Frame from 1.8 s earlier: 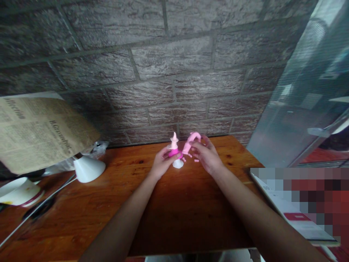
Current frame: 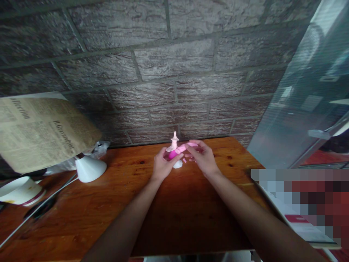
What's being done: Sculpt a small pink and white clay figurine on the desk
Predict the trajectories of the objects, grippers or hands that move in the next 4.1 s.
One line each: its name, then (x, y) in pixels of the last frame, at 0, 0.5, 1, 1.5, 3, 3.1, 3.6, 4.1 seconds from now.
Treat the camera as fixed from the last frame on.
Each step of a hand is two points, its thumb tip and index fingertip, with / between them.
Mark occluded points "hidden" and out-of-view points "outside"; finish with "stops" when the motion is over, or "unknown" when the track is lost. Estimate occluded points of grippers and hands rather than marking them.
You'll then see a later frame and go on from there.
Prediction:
right hand: (186, 145)/(189, 143) (186, 145)/(189, 143) (186, 146)/(189, 143) (186, 146)/(188, 143) (186, 151)/(184, 144) (186, 151)/(185, 145) (186, 151)/(185, 147) (187, 152)/(185, 149)

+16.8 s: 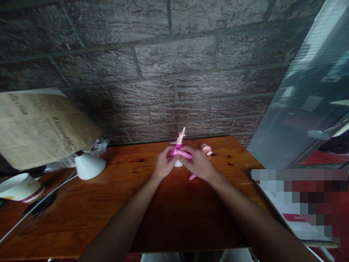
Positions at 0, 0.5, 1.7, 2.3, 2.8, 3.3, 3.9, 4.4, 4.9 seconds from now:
right hand: (181, 157)/(176, 151) (181, 157)/(175, 151) (181, 158)/(175, 151) (181, 158)/(176, 151) (180, 159)/(175, 152) (175, 163)/(172, 156) (179, 159)/(173, 153) stops

